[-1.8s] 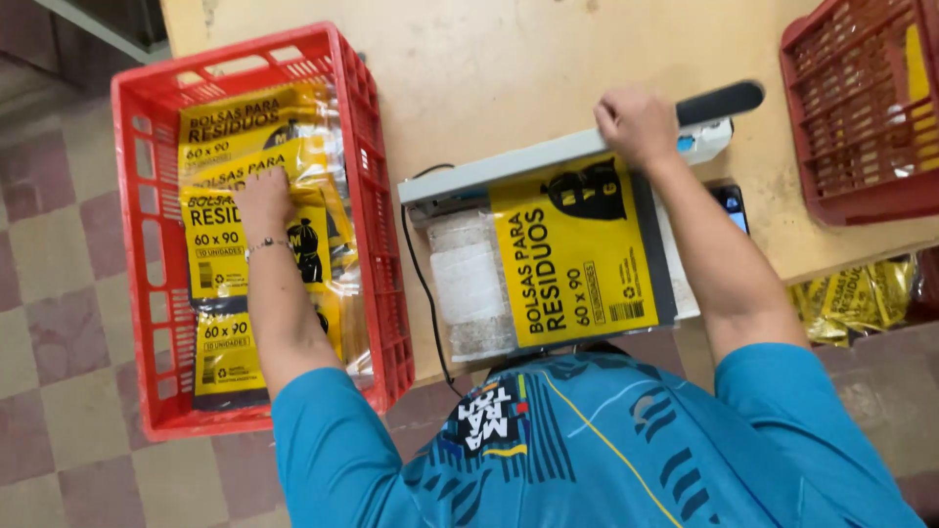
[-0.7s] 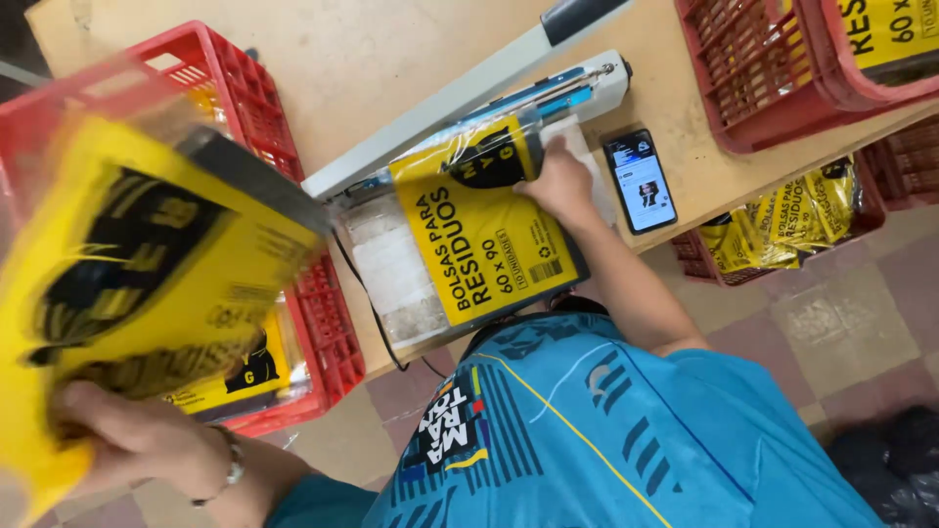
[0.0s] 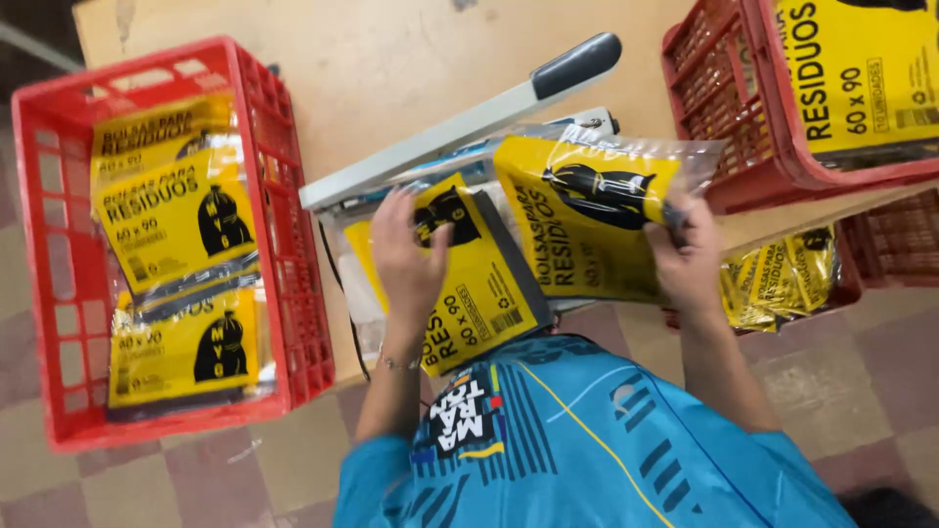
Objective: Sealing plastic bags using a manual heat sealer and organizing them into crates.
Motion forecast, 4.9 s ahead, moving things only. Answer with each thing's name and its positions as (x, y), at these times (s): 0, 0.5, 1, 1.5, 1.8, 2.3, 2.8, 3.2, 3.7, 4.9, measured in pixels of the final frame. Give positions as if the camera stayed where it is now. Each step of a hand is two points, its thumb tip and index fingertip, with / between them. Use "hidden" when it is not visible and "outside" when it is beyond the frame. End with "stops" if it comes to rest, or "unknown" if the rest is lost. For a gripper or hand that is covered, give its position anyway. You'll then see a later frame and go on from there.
heat sealer lever arm with black grip: (467, 125) (467, 125) (467, 125) (467, 125) (467, 125) (467, 125) (467, 125) (467, 125) (467, 125) (470, 155)
yellow trash bag pack: (594, 213) (625, 247) (612, 239) (651, 217) hidden hidden hidden hidden hidden hidden
yellow trash bag pack: (452, 276) (458, 306) (458, 306) (458, 306) (449, 273) (449, 267) (464, 253) (479, 250) (485, 244) (492, 250)
left hand: (450, 226)/(411, 192) (545, 220)/(542, 213) (530, 200)/(522, 198) (493, 213)/(503, 211) (376, 244)/(365, 234) (359, 251)/(351, 258) (368, 230)/(360, 235) (389, 220)/(387, 208) (393, 220)/(389, 203) (404, 274)/(391, 243)
right hand: (649, 223)/(663, 204) (689, 238)/(701, 229) (691, 224)/(702, 214) (787, 184)/(804, 178) unknown

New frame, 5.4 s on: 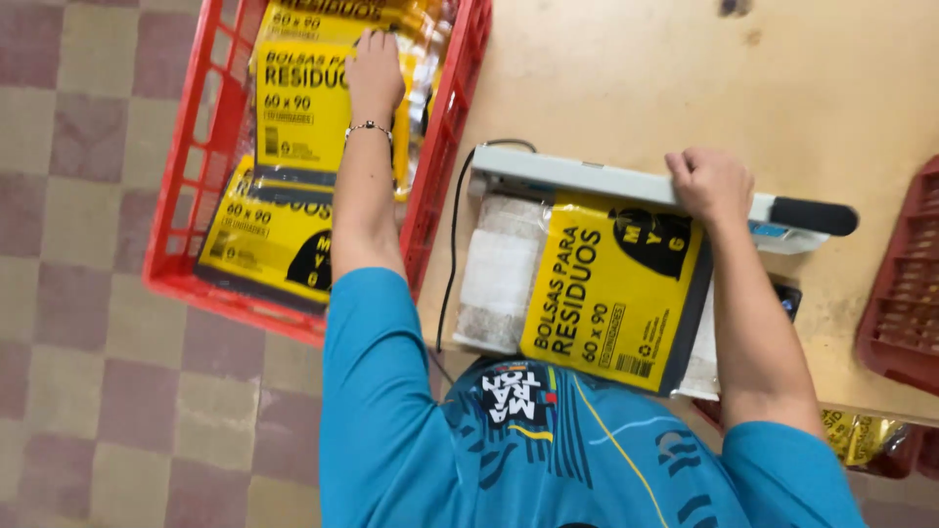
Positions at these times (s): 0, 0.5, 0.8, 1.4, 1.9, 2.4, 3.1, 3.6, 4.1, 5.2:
heat sealer lever arm with black grip: (660, 188) (661, 185) (677, 195) (732, 194) (732, 194) (732, 194) (732, 194) (732, 194) (732, 194) (661, 191)
yellow trash bag pack: (616, 289) (616, 289) (616, 289) (619, 280) (594, 277) hidden hidden hidden hidden hidden
yellow trash bag pack: (323, 110) (325, 112) (320, 119) (472, 430) (508, 431) (583, 429) (609, 286) (614, 277) stops
left hand: (386, 69)/(392, 36) (379, 46)/(380, 45) (258, 96)/(256, 99) (352, 474)/(324, 473) (429, 500)/(406, 482) (521, 456)/(507, 452) (548, 218)/(535, 213) (551, 205)/(549, 202) (550, 206)/(550, 196) (454, 234)/(446, 224)
right hand: (671, 154)/(685, 177) (675, 153)/(686, 176) (685, 157)/(698, 179) (685, 254)/(717, 252) (666, 293)/(680, 283) unknown

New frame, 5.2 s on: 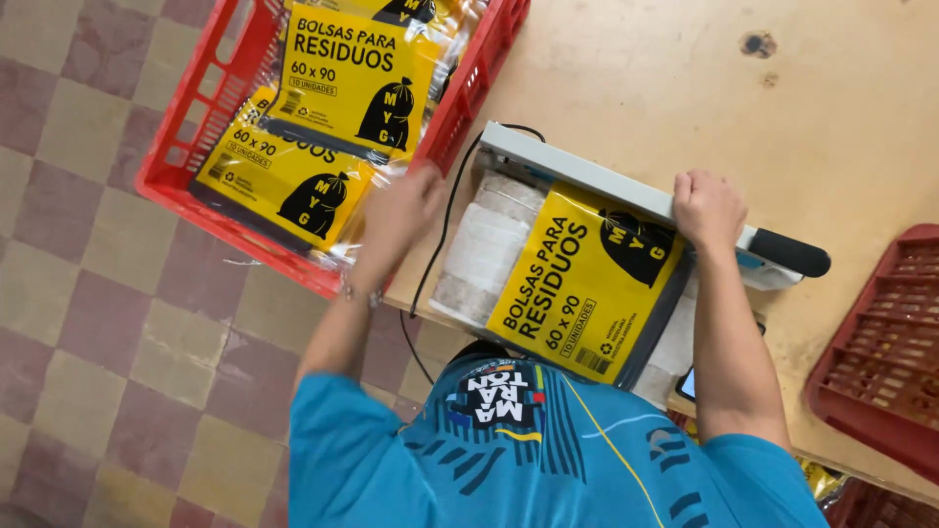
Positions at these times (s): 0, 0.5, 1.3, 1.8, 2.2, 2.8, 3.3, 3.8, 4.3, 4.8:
heat sealer lever arm with black grip: (648, 199) (650, 185) (709, 198) (716, 194) (716, 194) (716, 194) (716, 194) (716, 194) (666, 186) (647, 190)
yellow trash bag pack: (590, 283) (590, 283) (590, 283) (585, 282) (654, 292) outside hidden hidden hidden hidden
yellow trash bag pack: (357, 81) (342, 70) (354, 82) outside (404, 210) (593, 298) (581, 284) (593, 277) stops
left hand: (445, 198)/(440, 189) (416, 44)/(419, 8) (388, 74)/(396, 54) (302, 21)/outside (334, 178)/(331, 185) (558, 253)/(559, 232) (534, 190)/(522, 183) (550, 181)/(540, 182) (541, 179)/(537, 177) (470, 95)/(460, 99)
right hand: (678, 174)/(685, 191) (683, 163)/(686, 183) (698, 181)/(710, 188) (641, 279)/(672, 281) (737, 347)/(778, 329) (720, 343)/(729, 273) (683, 243)/(698, 243) (693, 235)/(694, 228) (693, 154)/(695, 178) (684, 166)/(685, 188)

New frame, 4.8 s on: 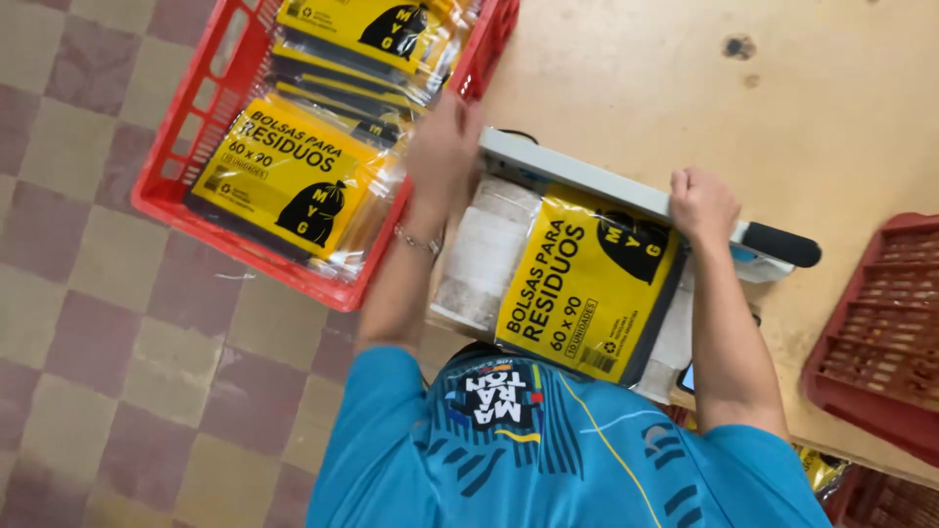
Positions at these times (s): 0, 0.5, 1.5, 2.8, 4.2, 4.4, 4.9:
heat sealer lever arm with black grip: (646, 199) (647, 198) (698, 192) (711, 181) stops
yellow trash bag pack: (590, 283) (590, 283) (590, 283) outside hidden hidden hidden
yellow trash bag pack: (367, 22) (367, 22) (383, 5) hidden (599, 287) (601, 285) (596, 278)
left hand: (472, 114)/(462, 117) (398, 62)/(401, 51) (411, 55)/(403, 54) unknown
right hand: (679, 174)/(680, 195) (679, 175)/(680, 198) (694, 173)/(706, 170) outside (704, 239)/(710, 234) (707, 239)/(709, 233) (714, 234)/(705, 223)

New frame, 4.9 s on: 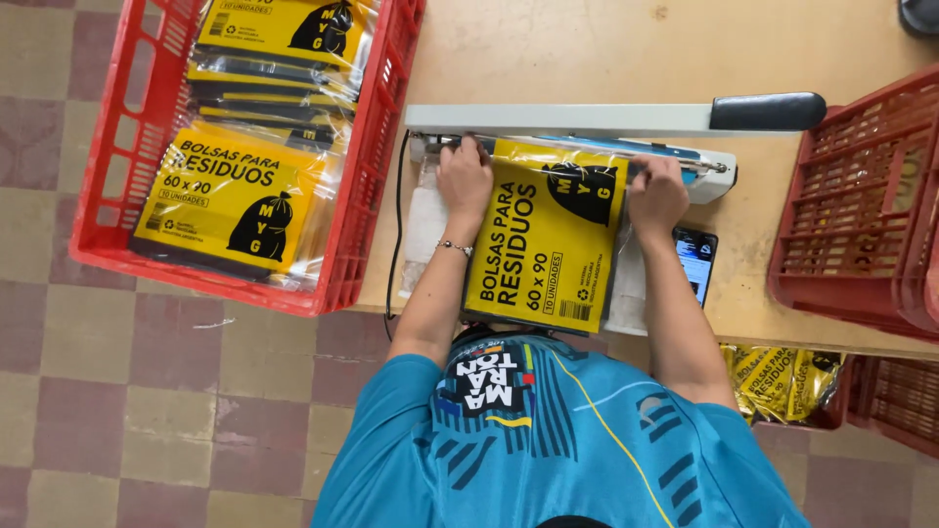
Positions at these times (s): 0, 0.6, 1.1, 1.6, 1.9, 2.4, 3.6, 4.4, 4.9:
heat sealer lever arm with black grip: (613, 117) (594, 126) (583, 140) (577, 137) (581, 139) (595, 138) (628, 109) stops
yellow trash bag pack: (546, 238) (546, 236) (546, 240) (546, 240) (546, 240) (546, 240) (541, 233) outside hidden
yellow trash bag pack: (282, 23) (282, 23) (282, 23) (272, 11) (318, 14) (294, 44) (301, 136) (542, 215) (562, 247)
left hand: (484, 156)/(477, 155) (476, 162)/(472, 156) (417, 115)/(411, 125) (324, 69)/(320, 39) (298, 25)/(299, 40) (219, 30)/(228, 54) (265, 118)/(250, 96) (418, 223)/(423, 197) (465, 235)/(462, 221)
right hand: (644, 172)/(634, 163) (610, 92)/(622, 114) (607, 107)/(610, 127) (603, 102)/(607, 125) (606, 105)/(610, 127) (615, 102)/(624, 114) (599, 205)/(608, 210) outside (634, 225)/(676, 197)

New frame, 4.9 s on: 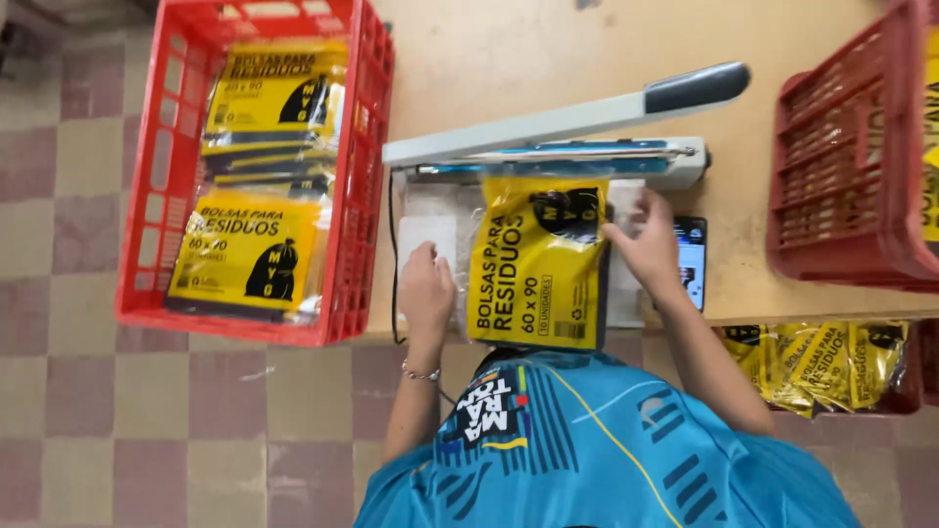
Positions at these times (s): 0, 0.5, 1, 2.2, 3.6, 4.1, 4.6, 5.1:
heat sealer lever arm with black grip: (566, 119) (566, 119) (566, 119) (566, 119) (566, 119) (553, 147) (549, 163) (552, 161)
yellow trash bag pack: (538, 261) (540, 261) (526, 273) (516, 268) (527, 254) stops
left hand: (445, 262)/(441, 250) (478, 214)/(455, 199) (447, 202)/(449, 203) (516, 255)/(498, 210) (450, 200)/(449, 191) (448, 192)/(445, 188) (463, 207)/(443, 191) (299, 155)/(300, 138)
right hand: (603, 230)/(639, 198) (593, 220)/(610, 195) (596, 208)/(602, 200) (594, 172)/(601, 161) (589, 170)/(587, 166) (553, 117)/(571, 126) (554, 130)/(572, 141) (561, 128)/(574, 144)

